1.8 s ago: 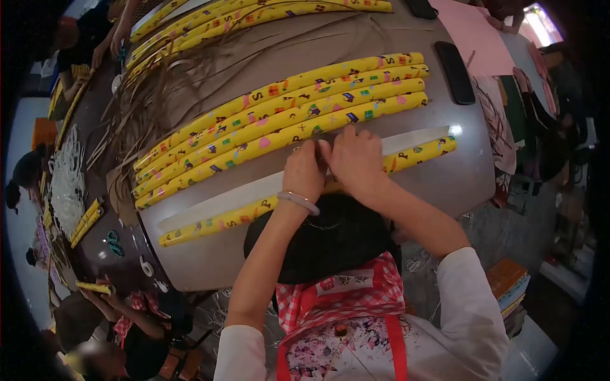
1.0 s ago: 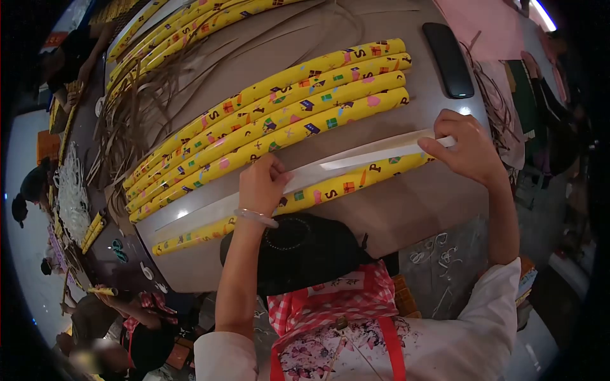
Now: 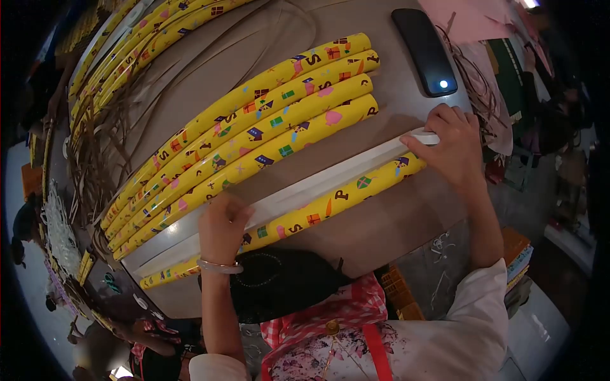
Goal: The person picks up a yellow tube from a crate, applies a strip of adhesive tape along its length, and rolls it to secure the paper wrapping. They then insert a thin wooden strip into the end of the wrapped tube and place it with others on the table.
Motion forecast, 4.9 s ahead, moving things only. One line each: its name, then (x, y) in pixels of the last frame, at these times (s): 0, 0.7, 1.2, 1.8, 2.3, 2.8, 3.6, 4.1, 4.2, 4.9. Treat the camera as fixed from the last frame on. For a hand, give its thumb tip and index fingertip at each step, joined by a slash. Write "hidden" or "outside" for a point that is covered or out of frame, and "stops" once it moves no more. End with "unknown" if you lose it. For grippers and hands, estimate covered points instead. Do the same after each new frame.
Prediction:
white tape roll: (427, 139) (420, 139) (417, 140) (418, 139) (412, 138) (412, 138) (435, 131) (433, 129) (433, 130) (429, 124)
left hand: (250, 210)/(238, 209) (248, 209)/(238, 209) (248, 210)/(239, 209) (250, 210)/(237, 209) (256, 210)/(248, 207) (389, 140)/(385, 138) (402, 143)/(399, 131) (409, 137)/(405, 132) (409, 137)/(405, 132) (407, 137)/(398, 133)
right hand: (409, 142)/(431, 129) (408, 139)/(426, 127) (406, 138)/(422, 127) (405, 136)/(422, 125) (406, 137)/(420, 126) (408, 143)/(424, 130) (428, 145)/(441, 137) (427, 146)/(438, 136) stops

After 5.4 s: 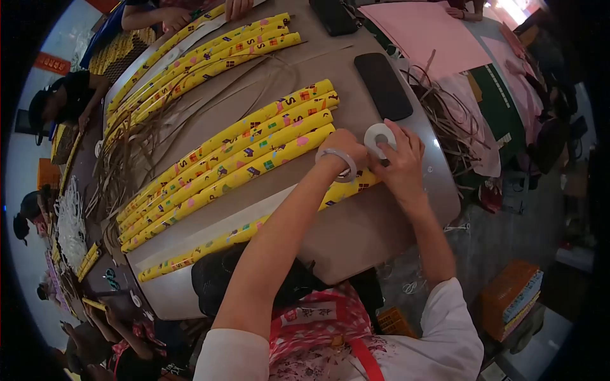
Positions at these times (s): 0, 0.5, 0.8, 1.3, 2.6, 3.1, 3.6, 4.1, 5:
white tape roll: (379, 140) (376, 137) (393, 134) (415, 148) stops
left hand: (361, 153)/(356, 153) (364, 158)/(353, 150) (366, 157)/(354, 152) (365, 158)/(361, 155) (361, 155)/(358, 154) (361, 152)/(354, 152) (363, 155)/(360, 154) (363, 162)/(364, 146) (182, 320)/(176, 312)
right hand: (378, 159)/(383, 146) (376, 157)/(377, 141) (394, 153)/(396, 138) (410, 160)/(418, 151) (375, 157)/(373, 149) (377, 160)/(373, 154) (413, 169)/(415, 159) (444, 202)/(444, 199) (466, 232)/(464, 241)

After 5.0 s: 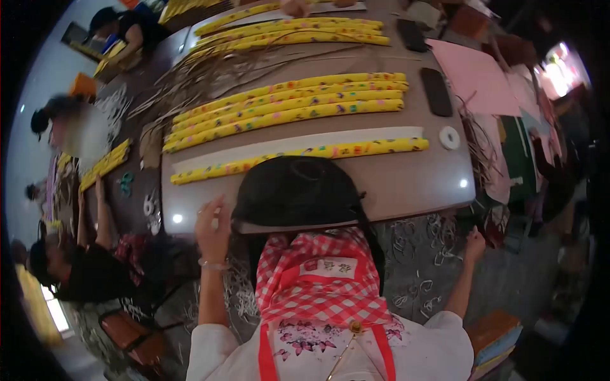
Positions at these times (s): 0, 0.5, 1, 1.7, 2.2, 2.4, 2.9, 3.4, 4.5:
yellow wrapped tube with a loose paper flap: (305, 151) (305, 151) (305, 151) (305, 151) (286, 162) (284, 162) (270, 162) (263, 163) (255, 164)
left hand: (224, 206)/(224, 194) (211, 224)/(205, 214) (165, 187)/(162, 182) (164, 173)/(164, 169) (170, 171)/(172, 168) stops
right hand: (476, 226)/(473, 236) (474, 215)/(479, 213) (475, 200)/(473, 199) (171, 166)/(170, 161) (172, 163)/(166, 156) (171, 161)/(165, 156) (172, 168)/(173, 166) (173, 168)/(174, 165) (178, 164)/(181, 161)

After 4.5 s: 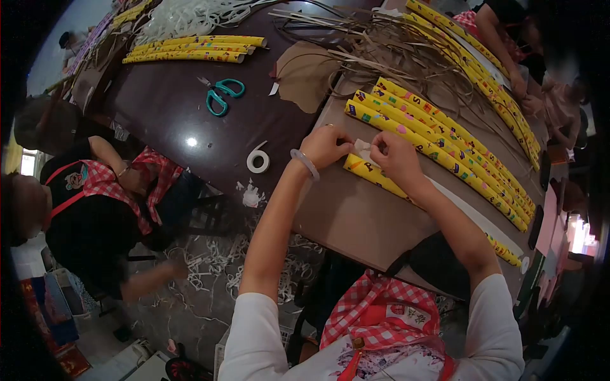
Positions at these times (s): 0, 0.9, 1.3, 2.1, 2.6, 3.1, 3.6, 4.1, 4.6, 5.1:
yellow wrapped tube with a loose paper flap: (419, 198) (439, 209) (438, 206) (467, 225) (466, 223) (466, 223) (466, 223) (466, 223) (465, 212) (448, 206)
thin brown strip: hidden hidden hidden hidden hidden hidden hidden (535, 310) (497, 340) (447, 327)
white tape backing strip: (367, 148) (412, 194) (426, 212) (477, 218) stops
left hand: (349, 147)/(347, 143) (351, 141)/(342, 141) (337, 132)/(327, 131) (429, 211)/(435, 202) (449, 245)/(457, 238) (469, 255)/(476, 248) unknown
right hand: (373, 149)/(377, 147) (520, 261)/(520, 263) (521, 291)/(521, 290) (490, 253)/(496, 241) (522, 180)/(524, 178) (481, 126)/(482, 124) unknown

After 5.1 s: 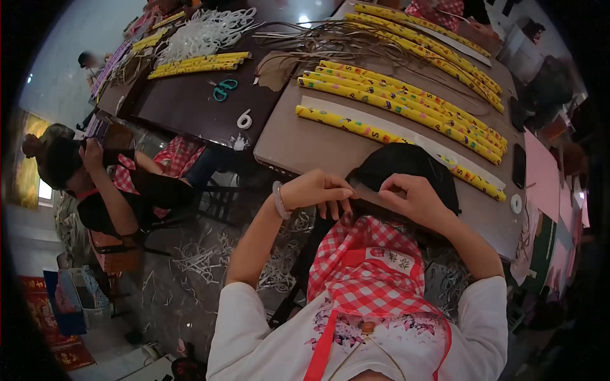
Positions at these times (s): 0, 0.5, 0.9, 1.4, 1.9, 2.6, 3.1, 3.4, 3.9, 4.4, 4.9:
yellow wrapped tube with a loose paper flap: (410, 145) (410, 145) (410, 145) (369, 138) (355, 124) (359, 129) (358, 130) (357, 131) (355, 129) (371, 128) (365, 133)
thin brown strip: (386, 203) (375, 141) (371, 131) (368, 141) (368, 146) (372, 146) (372, 145) (370, 144) (367, 146) (366, 147) (372, 147)
left hand: (349, 191)/(354, 197) (308, 126)/(310, 125) (286, 98)/(284, 98) (309, 105)/(306, 99) (298, 102)/(294, 100) (300, 100)/(295, 101) (301, 100)/(295, 102) stops
right hand: (384, 195)/(385, 190) (334, 131)/(332, 134) (321, 104)/(322, 109) (314, 100)/(316, 105) stops

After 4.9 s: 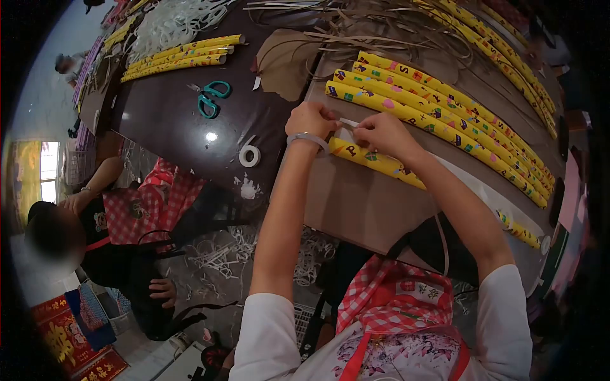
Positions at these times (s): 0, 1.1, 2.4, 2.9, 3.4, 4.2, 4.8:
yellow wrapped tube with a loose paper flap: (424, 180) (440, 187) stops
thin brown strip: (435, 212) (406, 145) (456, 173) stops
right hand: (358, 133)/(359, 138) (422, 166)/(411, 145) (462, 176)/(463, 177) (462, 175)/(463, 178) (460, 174)/(462, 178) stops

